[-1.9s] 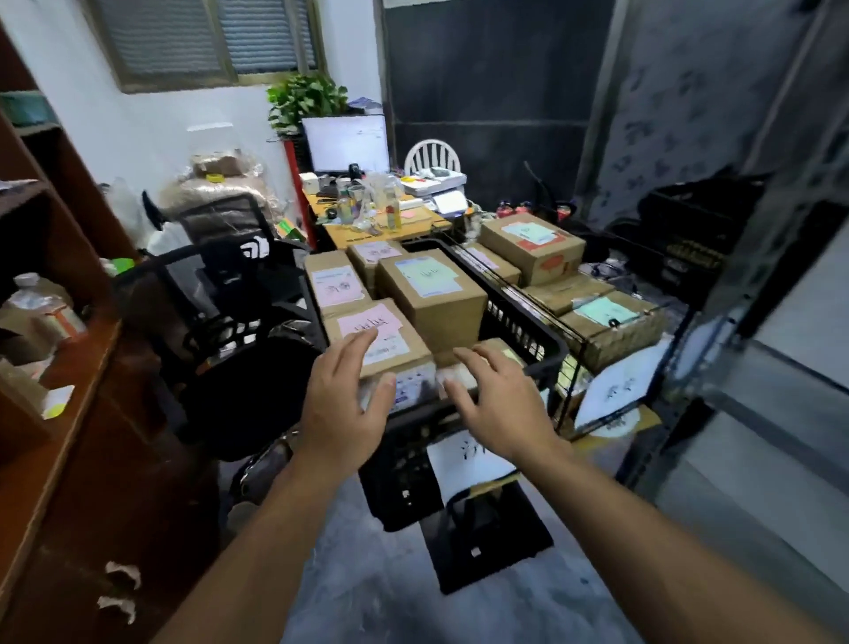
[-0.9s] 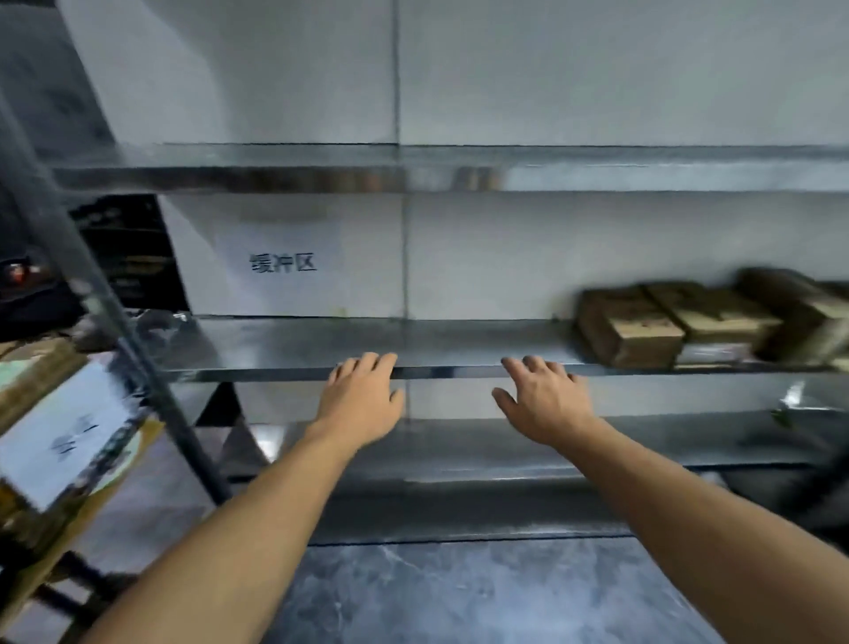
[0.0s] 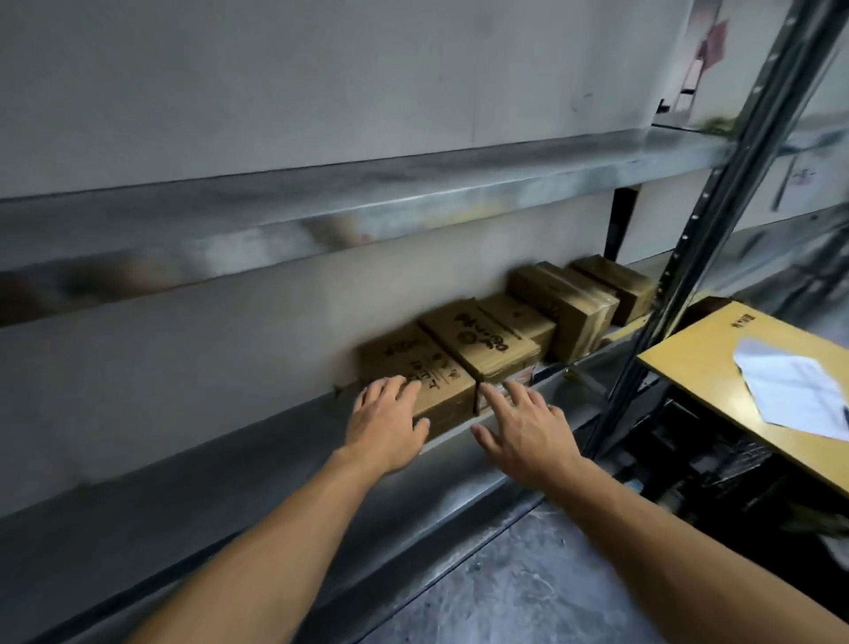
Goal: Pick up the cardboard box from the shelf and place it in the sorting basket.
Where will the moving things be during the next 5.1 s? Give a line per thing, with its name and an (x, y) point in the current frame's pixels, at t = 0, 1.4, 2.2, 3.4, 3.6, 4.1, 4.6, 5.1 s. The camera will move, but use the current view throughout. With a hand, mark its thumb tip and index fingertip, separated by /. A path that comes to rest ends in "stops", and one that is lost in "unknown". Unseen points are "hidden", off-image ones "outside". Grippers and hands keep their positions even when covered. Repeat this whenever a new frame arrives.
cardboard box with green note and 1-1 sticker: (414, 374) (389, 405) (154, 591) hidden hidden hidden hidden hidden
left hand: (428, 413)/(419, 374) (376, 430)/(355, 415) outside unknown
right hand: (469, 418)/(483, 376) (437, 409)/(428, 384) (236, 556)/(224, 486) unknown

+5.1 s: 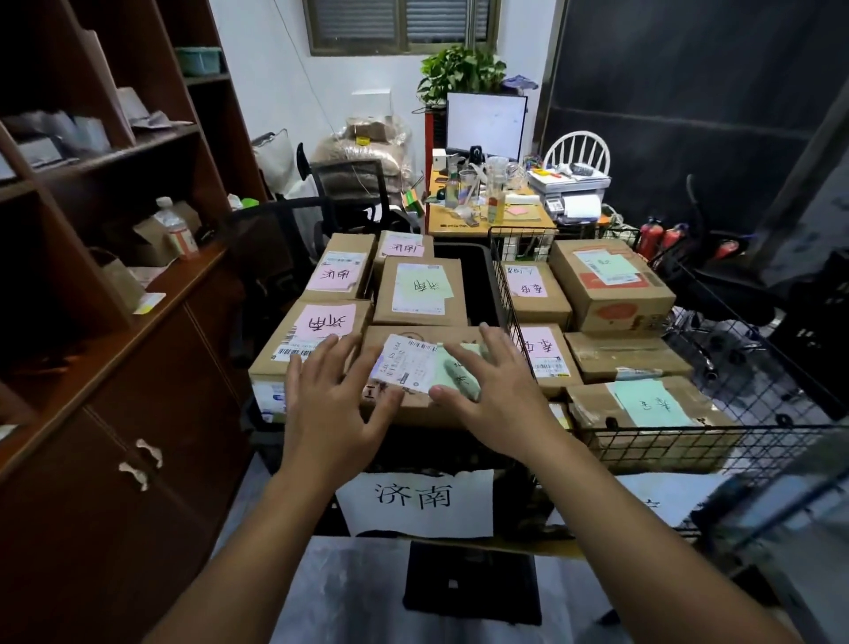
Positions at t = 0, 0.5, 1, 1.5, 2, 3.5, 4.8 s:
left hand: (394, 384)/(377, 342) (387, 388)/(386, 346) (457, 574)/(495, 501) outside unknown
right hand: (434, 385)/(447, 338) (448, 401)/(466, 371) outside/(618, 615) unknown

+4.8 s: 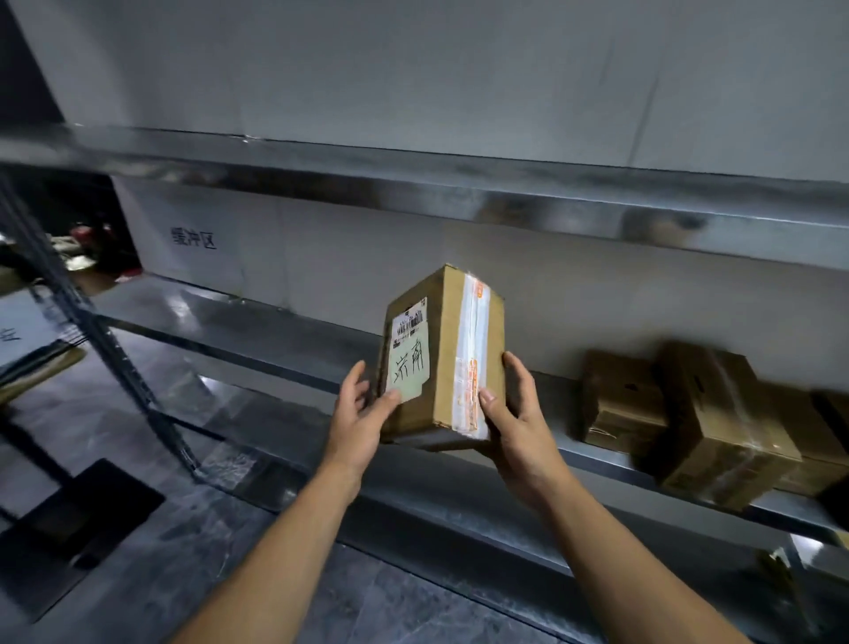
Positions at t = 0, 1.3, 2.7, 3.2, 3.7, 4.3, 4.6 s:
cardboard box with green note and white-orange tape: (442, 359) outside outside outside outside outside outside
left hand: (397, 389)/(369, 357) outside outside outside outside outside outside
right hand: (477, 395)/(499, 353) outside outside outside outside outside outside

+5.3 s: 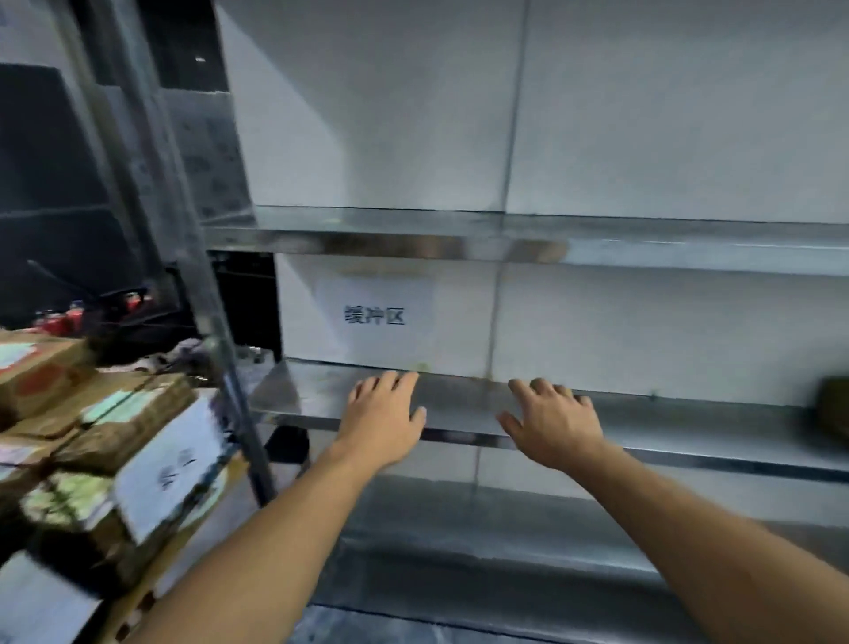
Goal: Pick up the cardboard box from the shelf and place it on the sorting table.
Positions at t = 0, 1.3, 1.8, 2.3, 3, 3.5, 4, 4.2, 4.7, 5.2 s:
small cardboard box with pink note: hidden outside outside outside outside outside outside outside outside (782, 411)
left hand: (423, 403)/(414, 368) outside outside outside outside outside outside outside outside (772, 420)/(733, 391)
right hand: (499, 411)/(513, 387) outside outside outside outside outside outside outside outside (798, 421)/(780, 395)

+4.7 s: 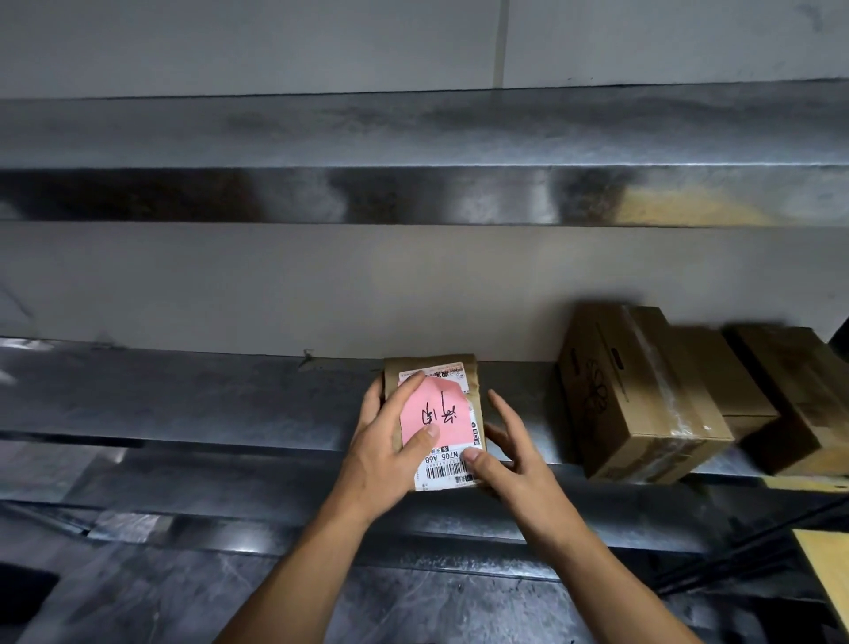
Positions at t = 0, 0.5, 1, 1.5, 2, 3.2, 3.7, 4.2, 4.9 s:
small cardboard box with pink note: (434, 420) (236, 432) outside outside outside outside outside outside outside
left hand: (433, 429)/(429, 376) (190, 455)/(166, 407) outside outside unknown
right hand: (460, 448)/(483, 388) (270, 442)/(281, 396) outside outside outside outside outside outside outside

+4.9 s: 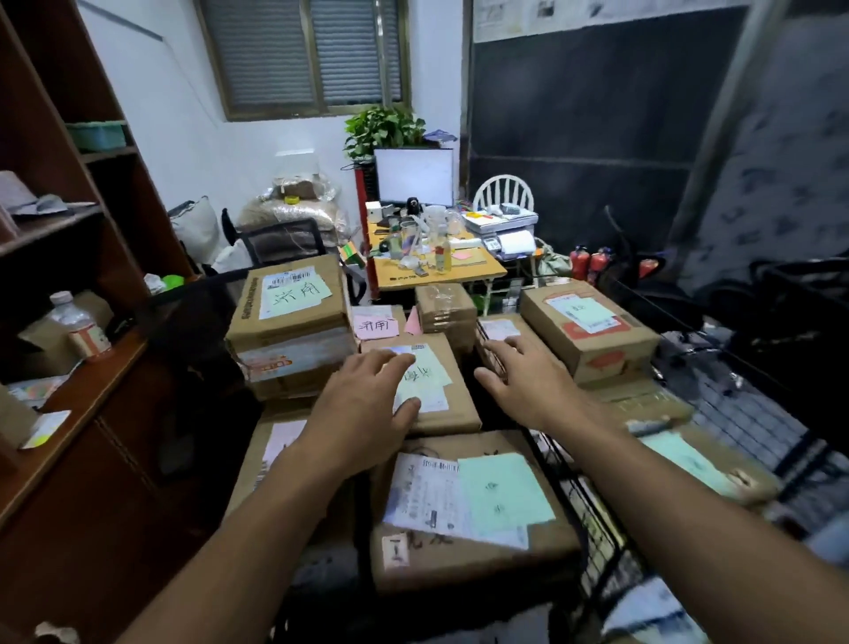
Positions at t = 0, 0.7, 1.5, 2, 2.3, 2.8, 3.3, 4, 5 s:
left hand: (418, 393)/(412, 344) outside/(755, 610) unknown
right hand: (479, 366)/(486, 342) outside unknown

